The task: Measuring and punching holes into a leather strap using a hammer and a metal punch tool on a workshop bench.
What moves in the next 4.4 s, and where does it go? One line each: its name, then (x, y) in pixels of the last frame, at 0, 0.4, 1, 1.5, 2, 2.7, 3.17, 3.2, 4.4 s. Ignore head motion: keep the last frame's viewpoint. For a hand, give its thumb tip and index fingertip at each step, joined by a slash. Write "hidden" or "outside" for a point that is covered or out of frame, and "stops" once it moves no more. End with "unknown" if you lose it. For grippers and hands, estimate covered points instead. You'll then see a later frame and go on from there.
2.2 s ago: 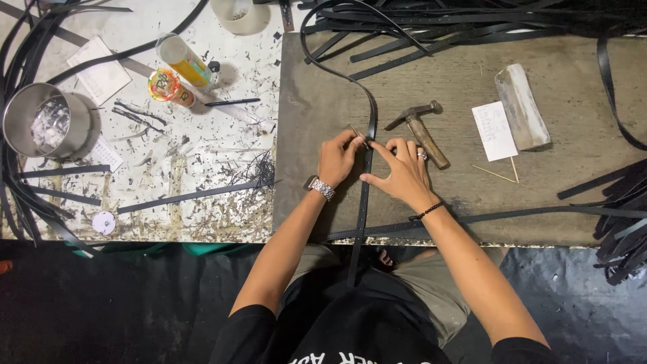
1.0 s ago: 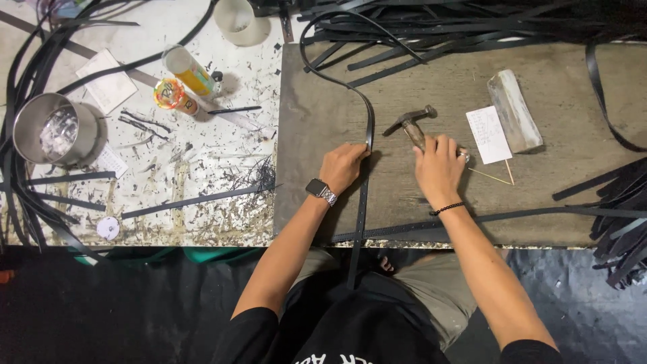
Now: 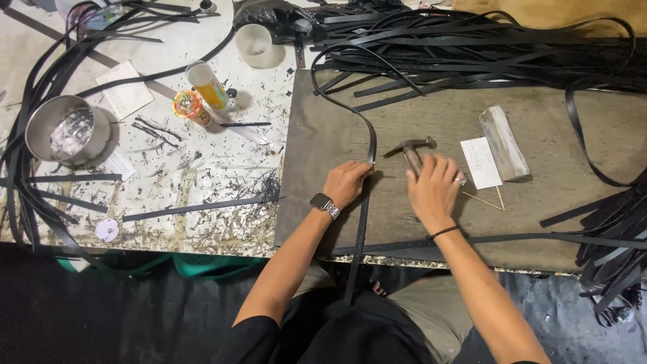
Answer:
thin metal punch: (370, 164) (344, 153) (329, 164) (385, 207) stops
black leather strap: (362, 115) (364, 117) (361, 119) (373, 113) (368, 113) (361, 111) (360, 102) (360, 102) (357, 110)
white paper note: (481, 163) (481, 163) (481, 163) (481, 163) (481, 163) (429, 175) (344, 208) (365, 192) (481, 169)
left hand: (367, 171)/(370, 171) (336, 145)/(342, 150) (338, 182)/(332, 180) (350, 209)/(346, 207) (329, 177)/(321, 177) (316, 168)/(315, 175) (307, 145)/(307, 154) (305, 145)/(306, 153) (361, 196)/(359, 205)
right hand: (410, 174)/(426, 158) (364, 192)/(370, 169) (396, 178)/(393, 170) (451, 195)/(454, 189) (497, 183)/(504, 188) (445, 201)/(452, 201) (373, 222)/(365, 214) (387, 212)/(381, 204) (426, 191)/(424, 195)

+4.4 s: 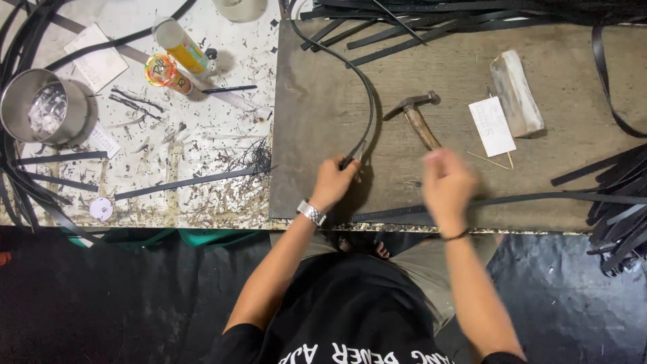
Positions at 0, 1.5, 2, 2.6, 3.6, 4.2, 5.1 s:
black leather strap: (352, 67) (495, 109) hidden hidden hidden hidden hidden
black leather strap with holes: (526, 197) (526, 197) (526, 197) (526, 197) (526, 197) (512, 192) (508, 194)
black leather strap: (593, 168) (593, 168) (593, 168) (593, 168) (539, 161) (509, 172) (499, 182)
left hand: (359, 164)/(358, 173) (281, 156)/(275, 178) (361, 71)/(366, 46) (407, 208)/(415, 208) (394, 208)/(399, 196) (324, 198)/(325, 196) (318, 204)/(317, 203)

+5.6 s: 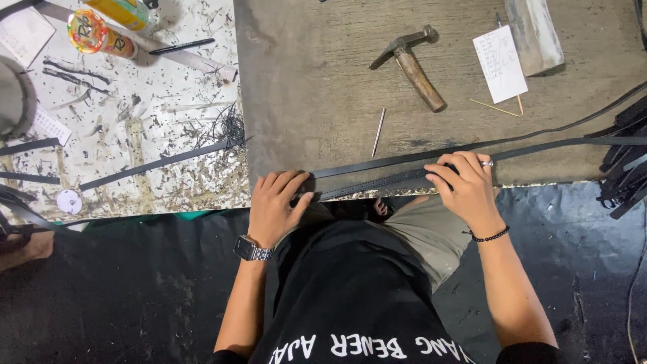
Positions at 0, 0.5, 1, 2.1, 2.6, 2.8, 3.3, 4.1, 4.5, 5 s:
black leather strap with holes: (511, 153) (505, 145) (519, 150) (492, 152) (491, 152) (494, 153) (499, 153) (508, 149) (494, 151) (487, 152)
left hand: (312, 193)/(309, 177) (309, 187)/(306, 175) (303, 181)/(306, 175) (293, 188)/(287, 163) (294, 188)/(288, 168) (293, 189)/(288, 169) (292, 189)/(297, 183) (293, 183)/(298, 182) (340, 194)/(337, 174) (331, 179)/(339, 169)
right hand: (428, 171)/(428, 167) (427, 158)/(431, 151) (432, 158)/(431, 155) (435, 161)/(428, 157) (436, 159)/(430, 157) (435, 160)/(430, 158) (446, 156)/(422, 161) (443, 156)/(429, 160) (433, 165)/(423, 160) (435, 165)/(426, 160)

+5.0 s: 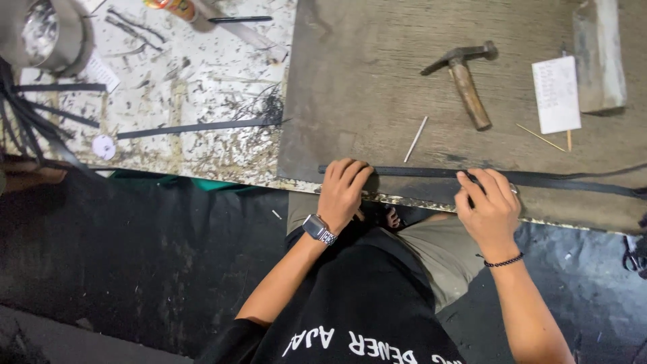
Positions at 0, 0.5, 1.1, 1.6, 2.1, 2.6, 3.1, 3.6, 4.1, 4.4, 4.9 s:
black leather strap with holes: (526, 180) (520, 180) (523, 181) (523, 181) (523, 180) (546, 179) (513, 176) (507, 175) stops
black leather strap: (541, 175) (542, 175) (542, 177) (543, 175) (541, 175) (573, 173) (599, 171) (541, 170) stops
short thin wooden stick: (541, 138) (541, 138) (541, 138) (541, 138) (541, 138) (541, 138) (482, 153) (418, 170) (412, 171) (422, 169) (427, 169)
right hand: (469, 183)/(461, 175) (472, 183)/(459, 178) (473, 179)/(460, 177) (473, 179)/(459, 177) (463, 178)/(458, 175) (467, 173)/(463, 170) (533, 142)/(537, 141) (415, 167)/(416, 165) (392, 171)/(391, 170) (409, 168)/(407, 171) (414, 168)/(413, 169)

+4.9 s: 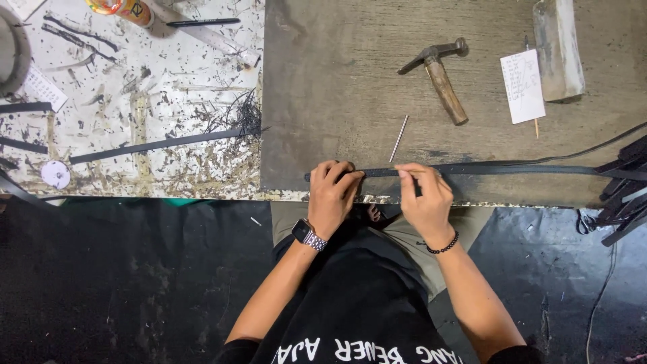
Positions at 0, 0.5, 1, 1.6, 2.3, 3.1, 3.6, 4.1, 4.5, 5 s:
black leather strap with holes: (487, 169) (487, 169) (492, 168) (503, 169) stops
black leather strap: (518, 162) (518, 163) (524, 162) (530, 162) stops
short thin wooden stick: (414, 169) (417, 170) (428, 170) (428, 171) (430, 180) (469, 170) (444, 171) (439, 173) (436, 173) (457, 173)
left hand: (356, 178)/(360, 175) (357, 178)/(361, 174) (358, 180)/(362, 174) (358, 175)/(363, 171) (388, 178)/(389, 172) (415, 174)/(415, 168) stops
right hand: (402, 168)/(401, 170) (405, 171)/(403, 173) (420, 168)/(419, 172) (426, 174)/(424, 167) (430, 175)/(422, 170) (466, 172)/(447, 174) (433, 169)/(428, 174) (426, 168)/(422, 175) (424, 168)/(419, 172) (445, 169)/(439, 176)

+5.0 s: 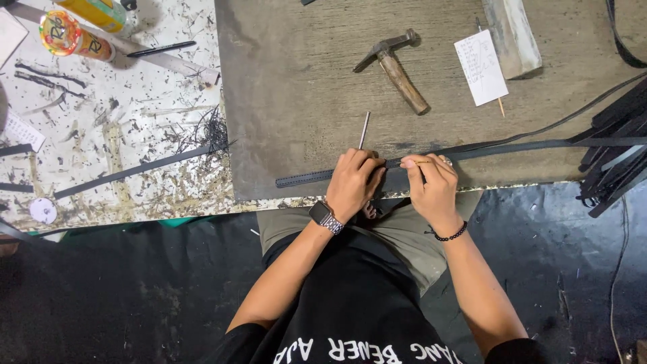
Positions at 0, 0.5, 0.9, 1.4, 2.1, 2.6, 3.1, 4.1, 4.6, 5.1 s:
black leather strap with holes: (470, 153) (489, 151) (500, 152) (504, 150) (504, 151) (505, 151) (517, 149) (522, 149) (528, 151) (519, 147)
black leather strap: (492, 143) (499, 142) (508, 143) (515, 140) (519, 138) (520, 138) (523, 137) (523, 136) (527, 137) (528, 137)
short thin wooden stick: (420, 162) (430, 151) (437, 177) (433, 171) (430, 166) (432, 167) (499, 149) (480, 157) (472, 154) (464, 146)
left hand: (383, 170)/(382, 164) (383, 170)/(382, 165) (383, 170)/(383, 163) (384, 169)/(384, 163) (405, 165)/(405, 157) stops
right hand: (407, 159)/(404, 167) (423, 161)/(428, 153) (427, 160)/(425, 154) (427, 160)/(424, 157) (428, 160)/(424, 159) (426, 162)/(425, 160) (479, 152)/(456, 152) (467, 154)/(463, 153) (457, 159)/(458, 157) (462, 157)/(455, 156)

